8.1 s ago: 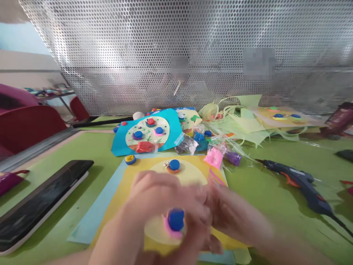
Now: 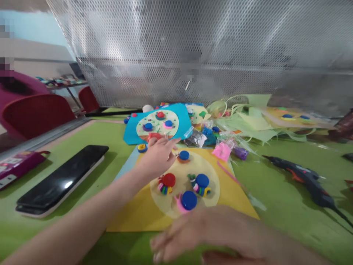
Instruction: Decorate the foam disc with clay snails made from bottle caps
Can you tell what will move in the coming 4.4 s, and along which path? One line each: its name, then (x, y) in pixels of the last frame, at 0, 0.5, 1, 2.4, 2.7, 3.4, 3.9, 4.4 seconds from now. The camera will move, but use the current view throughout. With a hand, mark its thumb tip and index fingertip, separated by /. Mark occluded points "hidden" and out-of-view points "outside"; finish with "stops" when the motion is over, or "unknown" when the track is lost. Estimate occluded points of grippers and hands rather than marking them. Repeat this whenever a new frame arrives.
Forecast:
clear plastic bag of white clay: (197, 137) (197, 137) (197, 137) (197, 137) (197, 137) (197, 137) (194, 140) (182, 155)

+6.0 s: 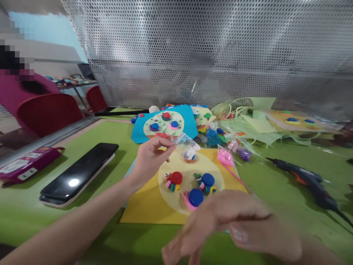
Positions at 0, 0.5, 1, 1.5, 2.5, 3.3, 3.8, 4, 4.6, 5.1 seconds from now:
clear plastic bag of white clay: (189, 149) (186, 147) (193, 154) (200, 158) (193, 149) (190, 160) (189, 167) (188, 166) (188, 166) (187, 162)
left hand: (175, 147)/(172, 148) (174, 142)/(172, 143) (181, 157)/(181, 160) (186, 174)/(197, 174) (173, 150)/(175, 156) (181, 164)/(186, 164) (187, 167)/(197, 164) (189, 169)/(197, 162) (189, 173)/(187, 172) (181, 164)/(187, 160)

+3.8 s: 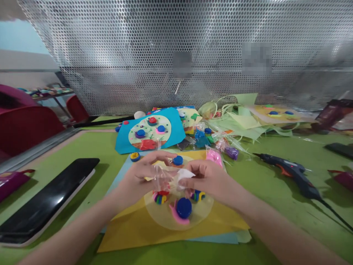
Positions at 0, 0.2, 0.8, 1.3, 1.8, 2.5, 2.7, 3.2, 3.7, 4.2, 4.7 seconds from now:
clear plastic bag of white clay: (172, 179) (172, 176) (172, 176) (169, 173) (172, 177) (174, 181) (180, 163) (185, 158) (183, 167) (178, 177) (177, 180)
small piece of white clay: hidden hidden hidden hidden hidden hidden (154, 158) (159, 162) (165, 161) hidden hidden
left hand: (170, 179)/(180, 176) (173, 181)/(180, 173) (173, 186)/(171, 185) (164, 176)/(170, 172) (170, 179)/(178, 175) (168, 183)/(168, 184) (160, 169)/(153, 166) (159, 163)/(158, 166) (158, 164)/(163, 170) (167, 181)/(181, 178) (175, 182)/(179, 181)
right hand: (177, 182)/(184, 184) (178, 177)/(181, 185) (168, 177)/(183, 192) (175, 178)/(182, 183) (178, 171)/(188, 187) (174, 173)/(175, 171) (183, 159)/(184, 161) (189, 156)/(189, 151) (181, 168)/(177, 164) (176, 176)/(171, 166) (176, 179)/(183, 185)

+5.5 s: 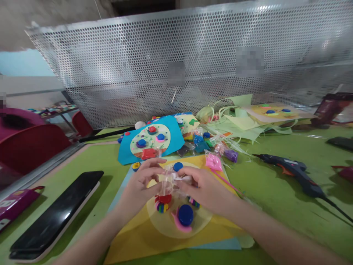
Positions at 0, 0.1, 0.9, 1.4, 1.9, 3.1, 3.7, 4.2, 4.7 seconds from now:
clear plastic bag of white clay: (173, 182) (173, 184) (195, 150) stops
small piece of white clay: hidden hidden (158, 168) (175, 176) (178, 169) (179, 171) (193, 160) (187, 181) (184, 199)
left hand: (165, 181)/(169, 175) (167, 184)/(171, 179) (160, 167)/(157, 169) (167, 178)/(173, 175) (168, 180)/(179, 167) (165, 173)/(179, 174) (160, 182)/(178, 184) (164, 198)/(168, 195) (174, 206)/(166, 201)
right hand: (176, 181)/(174, 186) (176, 184)/(174, 189) (199, 153)/(195, 142) (175, 179)/(169, 179) (182, 165)/(180, 167) (183, 171)/(173, 169) (192, 159)/(185, 149) (185, 183)/(183, 184) (193, 210)/(179, 199)

